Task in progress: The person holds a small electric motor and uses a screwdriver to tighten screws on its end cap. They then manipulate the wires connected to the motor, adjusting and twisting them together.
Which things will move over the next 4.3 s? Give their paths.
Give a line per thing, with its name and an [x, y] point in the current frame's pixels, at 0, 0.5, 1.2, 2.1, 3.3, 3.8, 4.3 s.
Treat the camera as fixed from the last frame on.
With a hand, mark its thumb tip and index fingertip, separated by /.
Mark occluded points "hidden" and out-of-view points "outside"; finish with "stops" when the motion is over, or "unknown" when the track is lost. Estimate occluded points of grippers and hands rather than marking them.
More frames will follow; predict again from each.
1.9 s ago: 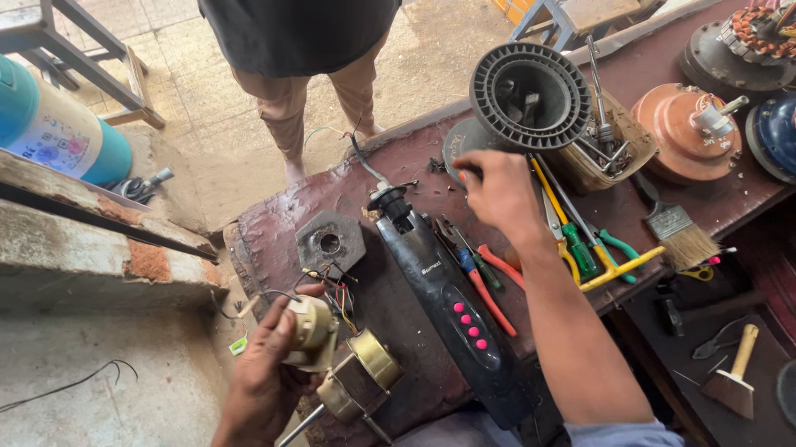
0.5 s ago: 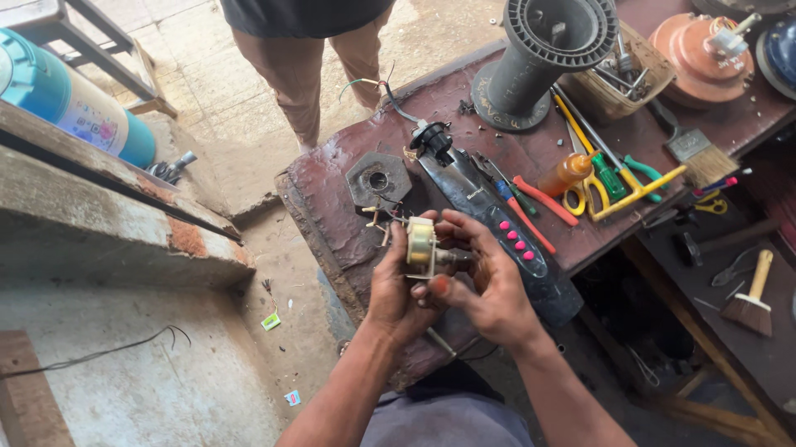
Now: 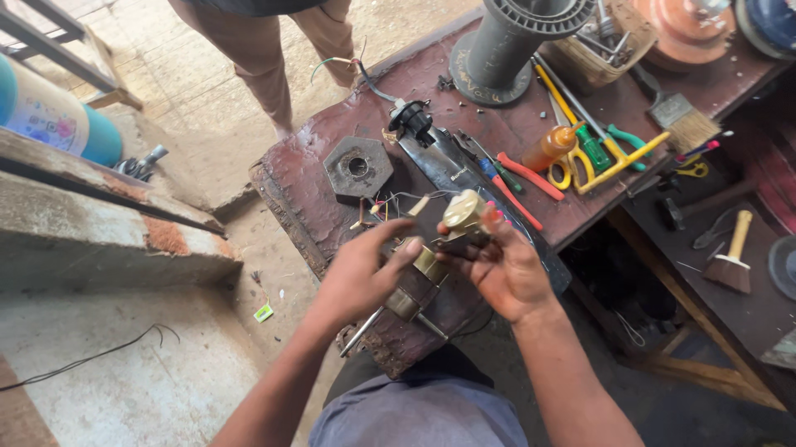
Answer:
brass-coloured fan motor with wires: [414, 281] [425, 260] [416, 263] [412, 289] [405, 305] stops
small cream oscillation motor with bracket: [464, 217] [490, 226] [499, 233] [469, 258] [447, 292] stops
left hand: [416, 251]/[406, 227] [457, 307]/[403, 220] [428, 315]/[389, 219] [427, 320]/[381, 261] [444, 343]/[378, 275] [423, 330]/[381, 279] [426, 321]/[381, 278]
right hand: [497, 214]/[463, 207] [505, 228]/[485, 212] [520, 232]/[493, 220] [474, 284]/[468, 236] [442, 331]/[448, 265] stops

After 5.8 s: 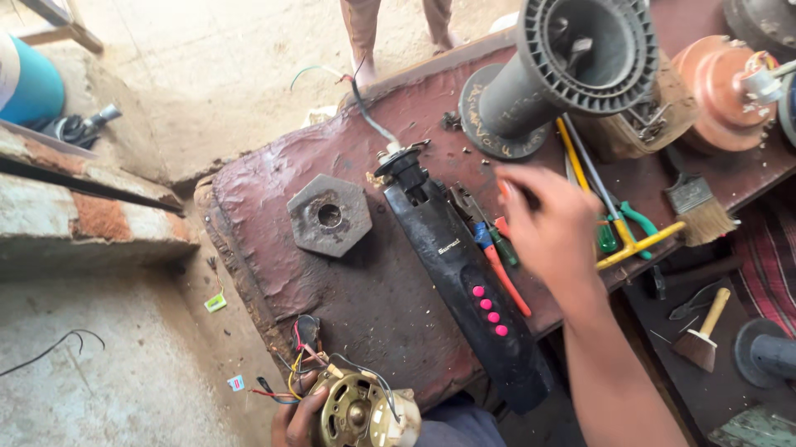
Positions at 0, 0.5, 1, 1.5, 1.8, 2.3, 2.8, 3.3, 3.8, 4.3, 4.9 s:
brass-coloured fan motor with wires: [351, 410] [350, 427] [342, 420] [342, 425] [341, 426] [340, 425] [342, 425] [340, 431] [338, 428] [344, 423] [345, 423]
small cream oscillation motor with bracket: [397, 420] [400, 432] [394, 428] [394, 431] [394, 433] [396, 440] [397, 439] [394, 439] [391, 436] [398, 432] [400, 432]
left hand: [336, 409]/[319, 390] outside/[321, 402] outside/[320, 394] outside/[319, 398] outside/[317, 398] outside/[318, 398] outside/[319, 399] outside/[318, 403] outside/[318, 399] outside/[322, 398] outside/[321, 399]
right hand: [507, 187]/[505, 171] [492, 170]/[494, 164] [429, 323]/[427, 298] [395, 394]/[365, 347] [398, 398]/[367, 353] [400, 401]/[368, 350] [409, 388]/[395, 365] [408, 393]/[396, 369] [402, 389]/[394, 366] [405, 383]/[398, 373] [399, 395]/[391, 384]

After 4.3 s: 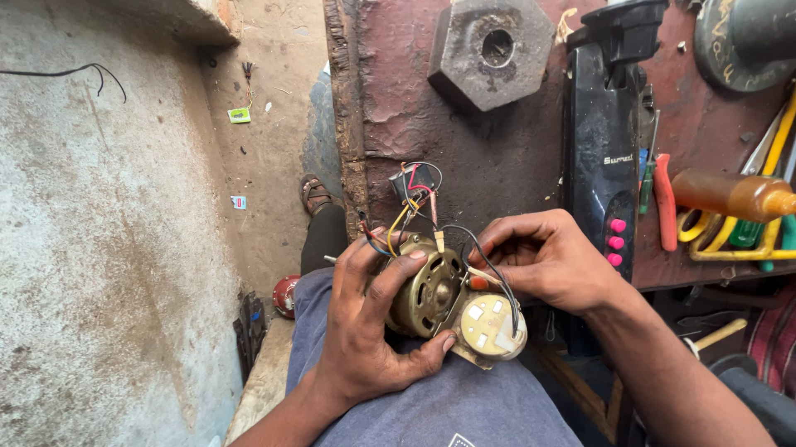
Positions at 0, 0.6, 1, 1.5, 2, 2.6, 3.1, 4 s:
small green-handled screwdriver: [648, 174] [648, 174] [648, 174] [648, 174] [648, 174] [662, 265] [562, 285] [555, 283]
left hand: [447, 337]/[417, 256] [451, 329]/[417, 257] [447, 329]/[416, 258] [442, 326]/[409, 257] [443, 320]/[413, 251] [456, 322]/[425, 252] stops
right hand: [484, 274]/[479, 260] [479, 285]/[472, 269] [473, 278]/[470, 270] [471, 267]/[459, 260] [677, 213]/[693, 183] [701, 281]/[724, 259] [610, 292]/[612, 269] [600, 291]/[601, 274]

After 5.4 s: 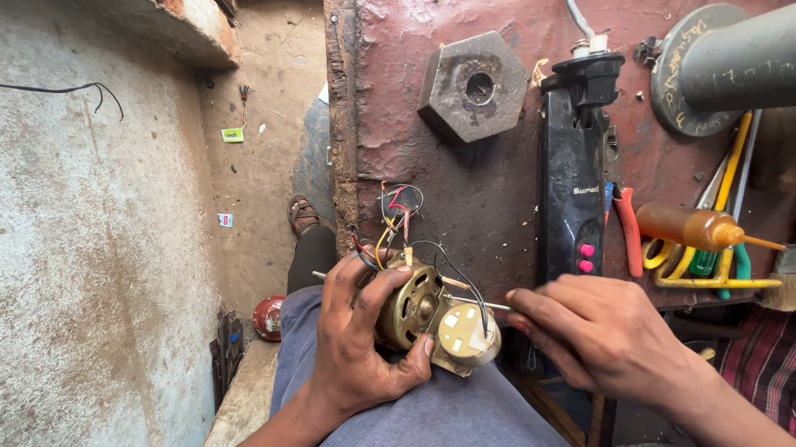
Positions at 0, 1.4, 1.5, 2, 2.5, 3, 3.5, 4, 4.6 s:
small green-handled screwdriver: [500, 307] [490, 304] [485, 301] [491, 300] [513, 305] [492, 301] [492, 300] [486, 298] [493, 301]
right hand: [525, 329]/[518, 299] [528, 332]/[497, 288] [535, 335]/[505, 297] [539, 325]/[503, 287] [545, 340]/[502, 299] [532, 324]/[503, 291] [545, 333]/[504, 298] [547, 340]/[503, 297] [525, 325]/[499, 286]

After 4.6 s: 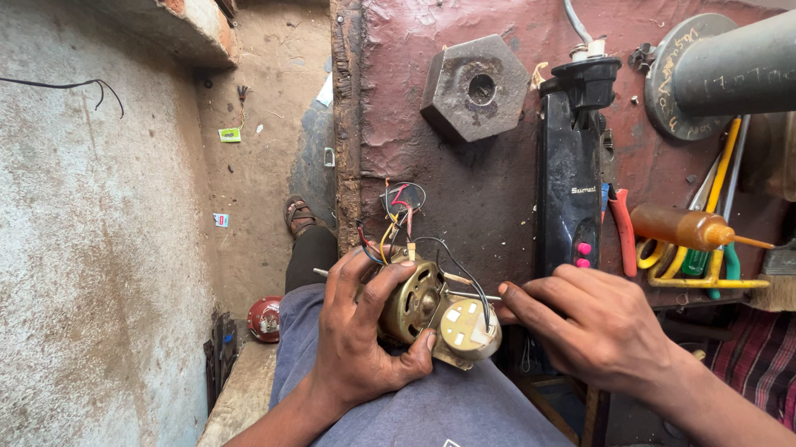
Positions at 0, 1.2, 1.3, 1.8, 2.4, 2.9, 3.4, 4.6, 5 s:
small green-handled screwdriver: [495, 298] [496, 300] [495, 300] [488, 300] [487, 300] [488, 301] [487, 300] [485, 297] [711, 129]
right hand: [526, 322]/[502, 282] [531, 331]/[507, 296] [531, 325]/[505, 285] [522, 331]/[507, 296] [538, 339]/[506, 294] [540, 339]/[506, 295] [541, 339]/[506, 294] [521, 319]/[505, 295] [695, 109]/[707, 94]

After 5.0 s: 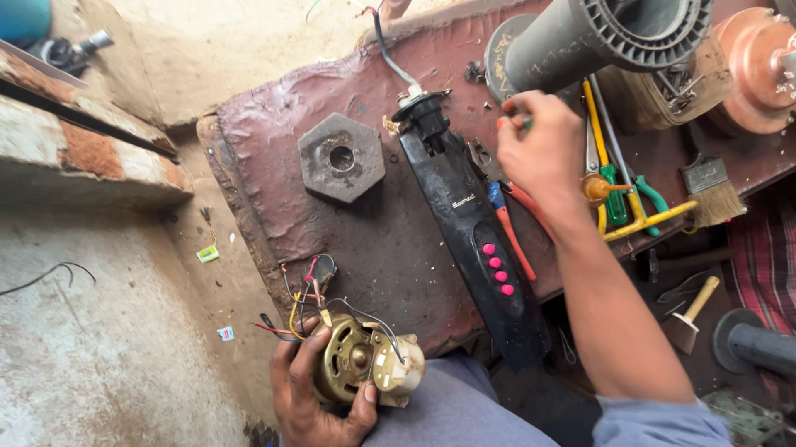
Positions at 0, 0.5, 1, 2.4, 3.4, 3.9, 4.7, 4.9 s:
brass-coloured fan motor with wires: [345, 360] [349, 361] [341, 371] [345, 361] [343, 362] [339, 367] stops
small cream oscillation motor with bracket: [397, 366] [404, 372] [401, 382] [403, 373] [402, 376] [396, 378] [386, 382] [388, 376]
small green-handled screwdriver: [525, 124] [483, 112] [525, 187] [472, 414] [471, 415] [380, 428] [369, 446] [379, 443]
left hand: [369, 384]/[320, 332] [372, 396]/[325, 338] [374, 411]/[344, 354] [388, 406]/[357, 388] [379, 416]/[360, 391] [379, 407]/[354, 393] [373, 411]/[344, 392] [375, 410]/[347, 389]
right hand: [505, 116]/[507, 102] [480, 119]/[486, 109] [490, 198]/[487, 187] [423, 393]/[428, 387] [425, 392]/[427, 387] [379, 430]/[352, 404] [375, 425]/[334, 397] [384, 427]/[341, 392]

